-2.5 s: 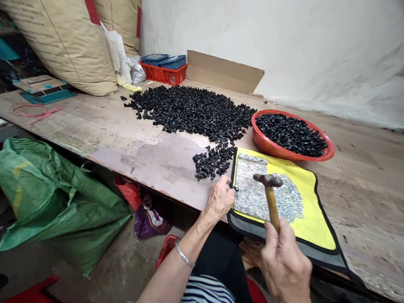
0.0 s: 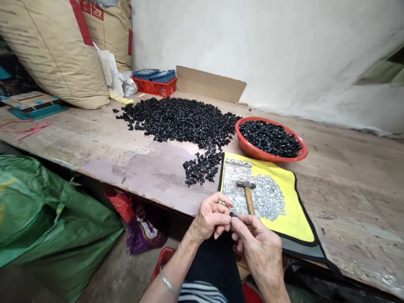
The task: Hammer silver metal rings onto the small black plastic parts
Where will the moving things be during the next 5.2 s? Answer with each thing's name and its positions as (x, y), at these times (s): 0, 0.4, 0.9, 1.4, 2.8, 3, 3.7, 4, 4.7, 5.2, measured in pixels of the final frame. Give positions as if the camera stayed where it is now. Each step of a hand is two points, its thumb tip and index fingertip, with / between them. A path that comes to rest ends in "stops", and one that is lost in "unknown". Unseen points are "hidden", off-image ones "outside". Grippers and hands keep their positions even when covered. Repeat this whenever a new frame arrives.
small black plastic part: (232, 215) (272, 162) hidden hidden hidden hidden hidden hidden hidden hidden
small black plastic part: hidden hidden hidden hidden (216, 191) (222, 197) (236, 210) (236, 209) (241, 208) (241, 213)
left hand: (233, 218)/(231, 207) (233, 216)/(232, 205) (198, 185)/(199, 187) (205, 184)/(202, 182) (218, 186)/(213, 187) (222, 193)/(220, 188) (239, 212)/(232, 207) (241, 212)/(234, 207) (246, 211)/(238, 206) (247, 216)/(241, 212)
right hand: (231, 216)/(232, 219) (273, 161)/(276, 164) (251, 203)/(250, 205) (272, 196)/(273, 190) (277, 201)/(275, 201) (275, 204)/(273, 203) (244, 210)/(243, 208) (241, 210)/(242, 209) (247, 208)/(246, 209) (243, 213)/(246, 212)

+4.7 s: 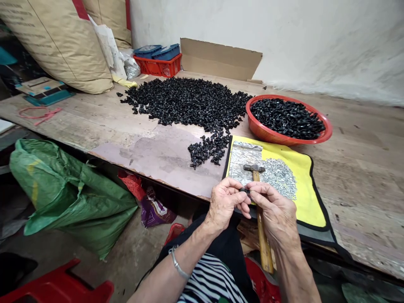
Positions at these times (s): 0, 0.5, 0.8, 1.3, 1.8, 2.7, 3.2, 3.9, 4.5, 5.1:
wooden-handled hammer: (257, 178) (257, 178) (257, 178) (257, 178) (257, 178) (256, 191) (262, 190) (251, 189) (253, 186) (251, 185)
small black plastic part: (245, 190) (245, 195) (243, 193) (241, 192) (239, 194) (228, 173) stops
left hand: (250, 193)/(242, 189) (250, 198)/(245, 194) (249, 198)/(246, 195) (244, 195)/(239, 193) (242, 193)/(235, 193) (230, 174)/(227, 172) (228, 177)/(226, 174) stops
right hand: (251, 191)/(250, 192) (247, 195)/(250, 194) (246, 194)/(249, 194) (244, 194)/(247, 194) (240, 191)/(243, 193) (255, 198)/(260, 202) (258, 201)/(259, 204) (254, 204)/(257, 193) (257, 203)/(260, 189) (257, 202)/(261, 189)

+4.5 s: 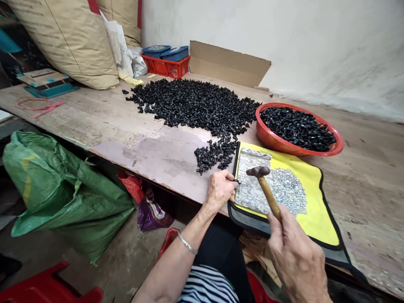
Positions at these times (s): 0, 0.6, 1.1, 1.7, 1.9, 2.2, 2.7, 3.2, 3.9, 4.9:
wooden-handled hammer: (270, 199) (266, 197) (268, 196) (260, 197) (272, 197) (279, 198) (268, 202) (266, 217) stops
small black plastic part: (237, 181) (237, 182) (237, 181) (239, 181) (238, 180) (239, 180) (236, 181) (239, 197) (252, 213) (289, 162)
left hand: (237, 185)/(235, 182) (238, 185)/(235, 183) (237, 185)/(235, 183) (237, 184)/(235, 183) (237, 185)/(235, 183) (237, 185)/(235, 183) (235, 183)/(231, 181) (236, 201)/(233, 194) (249, 215)/(249, 216) (246, 206)/(242, 203)
right hand: (273, 218)/(276, 202) (272, 216)/(276, 202) (267, 216)/(271, 201) (262, 215)/(266, 202) (266, 215)/(274, 202) (267, 216)/(274, 201) (265, 210)/(265, 204) (264, 213)/(259, 208) (253, 222)/(251, 211) (292, 160)/(297, 167)

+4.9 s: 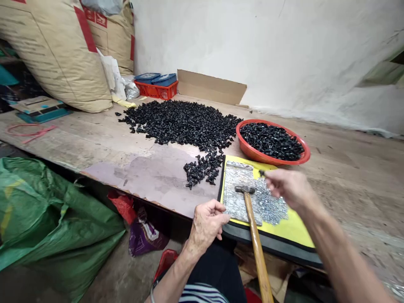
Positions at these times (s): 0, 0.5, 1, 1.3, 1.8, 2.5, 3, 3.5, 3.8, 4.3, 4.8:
wooden-handled hammer: (254, 227) (254, 227) (254, 227) (254, 227) (254, 227) (254, 227) (254, 227) (254, 227) (254, 227) (251, 212) (253, 217)
small black plastic part: hidden hidden hidden hidden (210, 179) (234, 210) (234, 214) (235, 217) (234, 214) (224, 195) (225, 194)
left hand: (229, 218)/(226, 215) (204, 188)/(207, 189) (207, 181)/(208, 183) (207, 182)/(209, 181) (210, 181)/(211, 180) (236, 212)/(232, 211) (236, 215)/(234, 214) (237, 217)/(236, 218) (238, 216)/(236, 216) (226, 196)/(223, 194) (223, 196)/(224, 194)
right hand: (264, 172)/(269, 178) (260, 197)/(261, 198) (268, 201)/(267, 203) (271, 200)/(270, 205) (259, 206)/(260, 212) (239, 212)/(239, 216) (236, 213)/(239, 212) (237, 215)/(240, 214) (236, 213)/(240, 214) (249, 216)/(254, 222) (249, 223)/(250, 222)

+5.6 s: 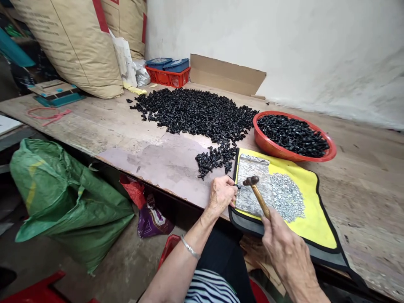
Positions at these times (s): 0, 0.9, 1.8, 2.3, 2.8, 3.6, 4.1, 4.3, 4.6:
wooden-handled hammer: (261, 202) (254, 202) (252, 203) (263, 204) (263, 201) (265, 217) stops
small black plastic part: (238, 186) (236, 187) (236, 188) (236, 188) (239, 196) (280, 160) hidden hidden hidden
left hand: (236, 190)/(235, 187) (236, 190)/(235, 181) (236, 191)/(235, 181) (235, 191)/(234, 181) (236, 197)/(232, 191) (230, 193)/(227, 190) unknown
right hand: (265, 219)/(264, 208) (263, 220)/(265, 206) (261, 221)/(266, 206) (259, 217)/(261, 205) (266, 212)/(264, 204) (274, 166)/(275, 168) (281, 200)/(279, 200) (283, 198)/(280, 202) (291, 197)/(289, 202)

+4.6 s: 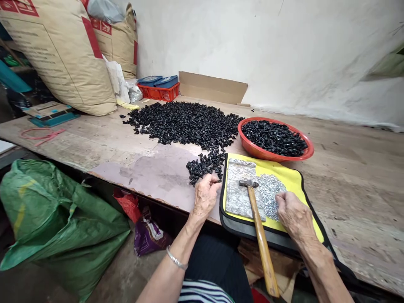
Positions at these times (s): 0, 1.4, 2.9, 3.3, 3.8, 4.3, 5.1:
wooden-handled hammer: (258, 221) (258, 221) (259, 208) (253, 207) (248, 211) (267, 208) (246, 213)
small black plastic part: (218, 182) (243, 212) (226, 193) stops
left hand: (220, 184)/(219, 186) (247, 214)/(244, 214) (227, 197)/(226, 193) (225, 199)/(226, 195) (226, 198)/(225, 196) (226, 198)/(224, 193) (226, 199)/(222, 192)
right hand: (277, 196)/(276, 201) (246, 210)/(245, 209) (252, 217)/(255, 217) (252, 222)/(252, 226) (250, 229)/(251, 222) (255, 232)/(259, 214) (251, 233)/(251, 219)

